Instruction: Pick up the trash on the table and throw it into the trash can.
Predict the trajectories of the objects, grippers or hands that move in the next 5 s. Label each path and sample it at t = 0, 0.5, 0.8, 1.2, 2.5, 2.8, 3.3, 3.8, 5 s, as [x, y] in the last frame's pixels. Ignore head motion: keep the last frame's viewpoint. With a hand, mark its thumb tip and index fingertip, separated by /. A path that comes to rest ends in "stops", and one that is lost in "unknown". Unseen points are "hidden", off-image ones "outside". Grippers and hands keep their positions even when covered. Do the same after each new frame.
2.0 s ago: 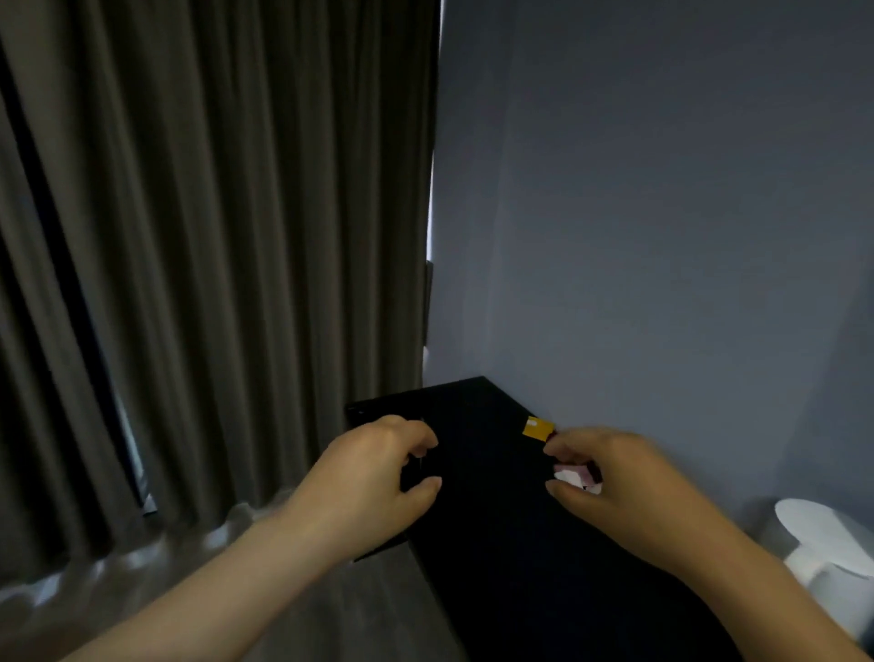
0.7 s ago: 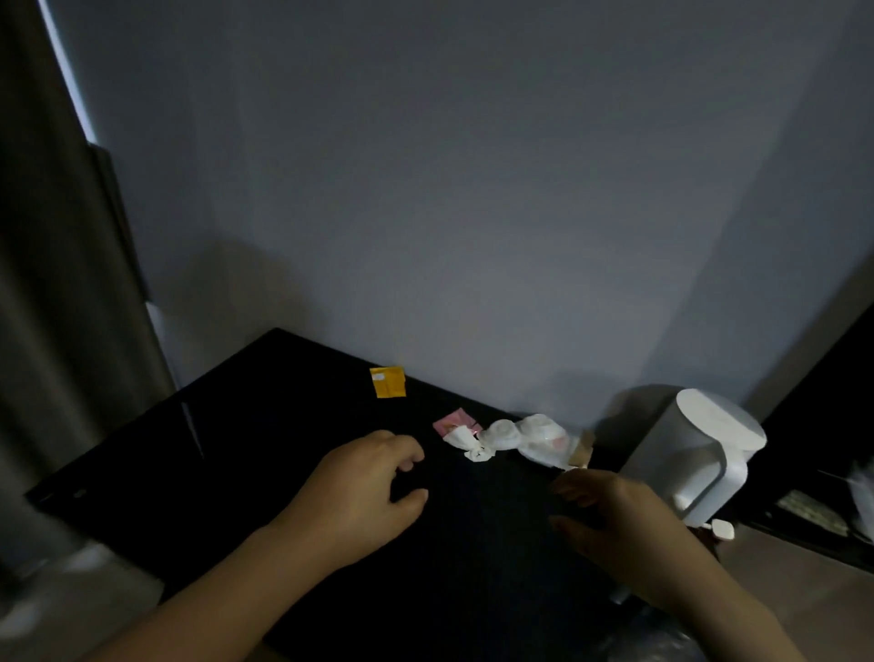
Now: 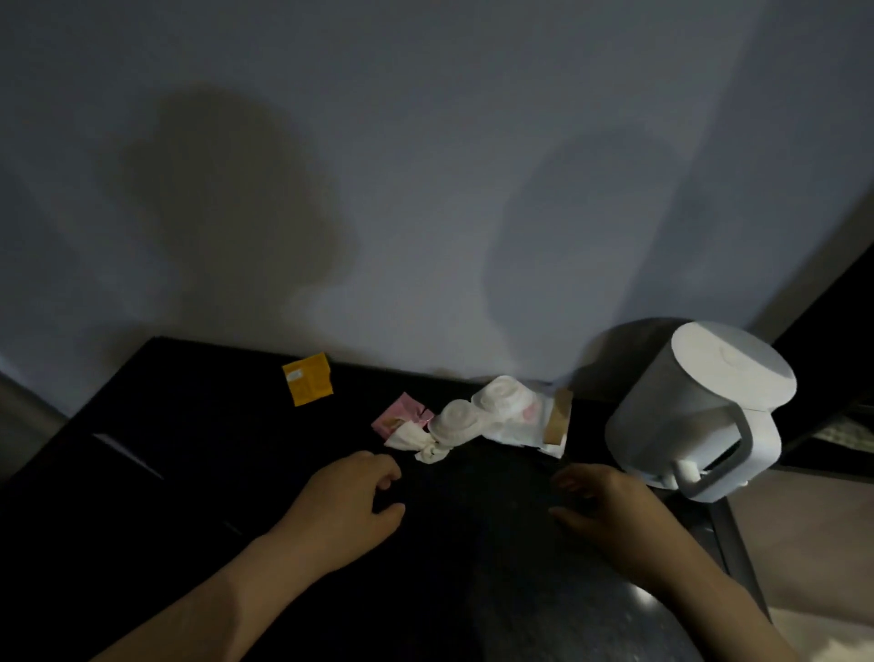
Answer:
yellow packet: [307, 379] [307, 379] [307, 379] [307, 379] [307, 379] [311, 370] [337, 393] [339, 429] [331, 429]
pink wrapper with crumpled white tissue: [408, 427] [408, 427] [408, 427] [404, 408] [327, 388] [336, 396] [349, 424] [343, 467] [332, 473]
white two-cup plastic tray: [481, 411] [481, 411] [481, 411] [481, 411] [481, 411] [449, 417] [433, 415] [405, 445] [380, 444]
clear plastic bag with brown header: [537, 420] [537, 420] [537, 420] [537, 420] [528, 407] [527, 422] [508, 427] [481, 447] [423, 405]
left hand: [412, 500]/[412, 465] [398, 465]/[391, 432] [422, 451]/[408, 415] [448, 453]/[433, 410] [319, 384]/[317, 373] [330, 396]/[321, 377] [336, 421]/[339, 398] [328, 461]/[337, 437] [342, 449]/[313, 411]
right hand: [546, 512]/[545, 475] [508, 497]/[513, 467] [490, 468]/[496, 445] [504, 478]/[507, 460] [467, 414]/[506, 386] [438, 410]/[496, 388] [424, 436]/[461, 408] [412, 471]/[428, 450] [366, 427]/[421, 401]

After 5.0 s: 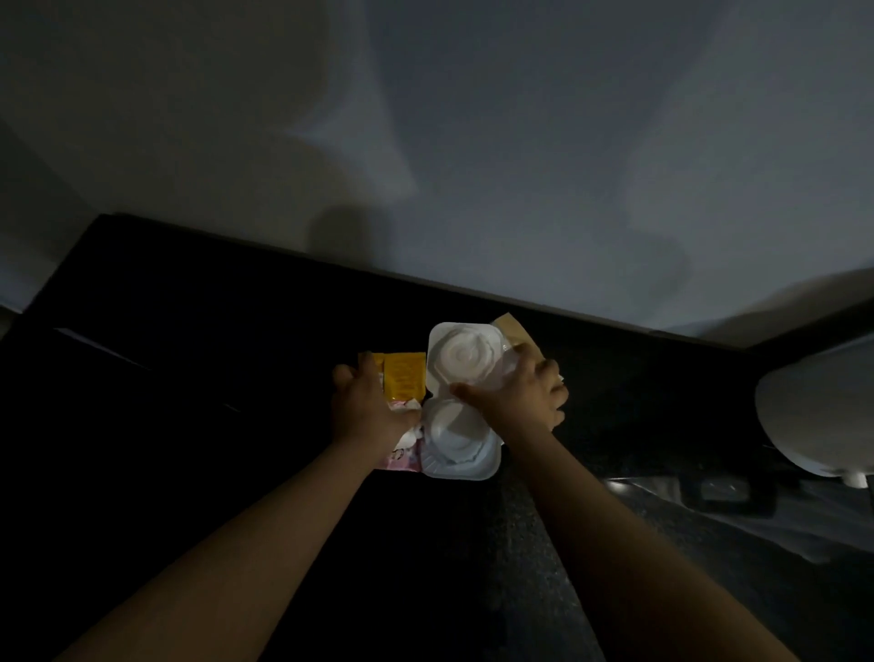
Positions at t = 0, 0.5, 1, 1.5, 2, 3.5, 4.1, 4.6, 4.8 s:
yellow packet: [396, 375] [394, 378] [417, 377] [534, 409] [621, 392] hidden hidden hidden hidden
pink wrapper with crumpled white tissue: [403, 437] [395, 439] [418, 448] [539, 509] [571, 535] hidden hidden hidden hidden
white two-cup plastic tray: [463, 399] [458, 396] [508, 390] [591, 400] [703, 455] hidden hidden hidden hidden
clear plastic bag with brown header: [519, 348] [483, 337] [501, 398] [695, 461] [854, 580] hidden hidden hidden hidden
left hand: [421, 411]/[372, 353] [414, 409]/[364, 353] [436, 414]/[382, 336] [561, 456]/[490, 350] [645, 472]/[586, 290] unknown
right hand: [453, 383]/[523, 346] [444, 379]/[491, 338] [533, 378]/[578, 325] [735, 448]/[825, 372] outside unknown

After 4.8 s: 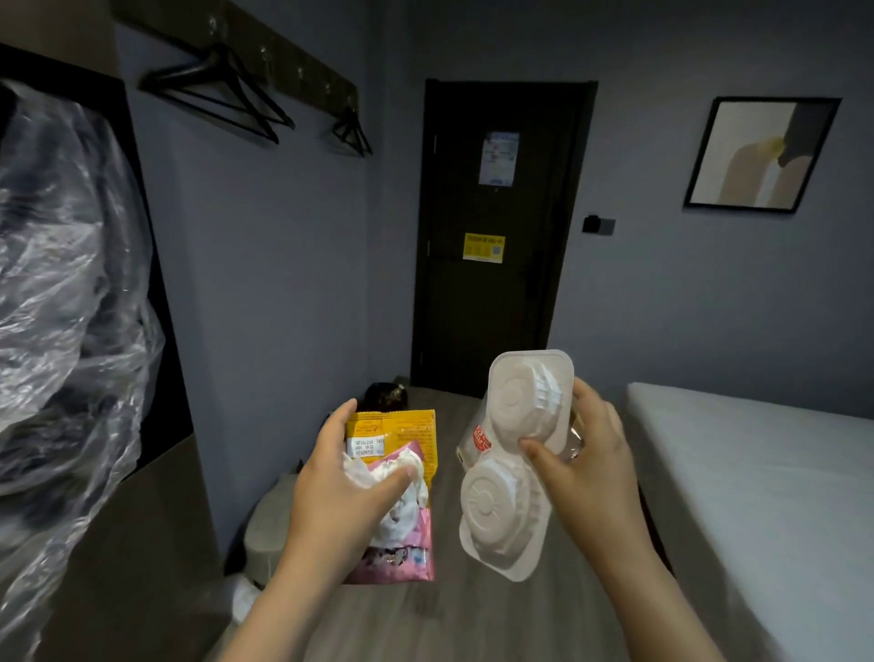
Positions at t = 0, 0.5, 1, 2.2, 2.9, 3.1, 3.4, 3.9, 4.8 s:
yellow packet: [393, 434] [327, 362] [338, 337] [350, 328] [354, 360] [352, 375] [350, 398] [346, 410] [339, 409]
pink wrapper with crumpled white tissue: [396, 517] [326, 391] [341, 354] [356, 333] [362, 362] [359, 376] [357, 400] [351, 412] [341, 413]
white two-cup plastic tray: [515, 460] [405, 359] [401, 333] [395, 315] [391, 341] [389, 354] [383, 375] [377, 392] [354, 415]
clear plastic bag with brown header: [478, 441] [387, 352] [388, 329] [387, 315] [386, 343] [382, 356] [378, 377] [371, 393] hidden
left hand: [412, 462]/[357, 395] [332, 364]/[301, 333] [344, 336]/[321, 316] [352, 322]/[339, 315] [360, 354]/[344, 355] [358, 371]/[345, 372] [356, 394]/[345, 397] [351, 407]/[337, 411] [335, 420]/[331, 421]
right hand: [521, 442]/[547, 375] [412, 352]/[423, 312] [404, 325]/[416, 302] [397, 310]/[402, 300] [392, 339]/[393, 333] [388, 352]/[389, 347] [383, 373]/[385, 367] [377, 389]/[378, 383] [354, 412]/[359, 403]

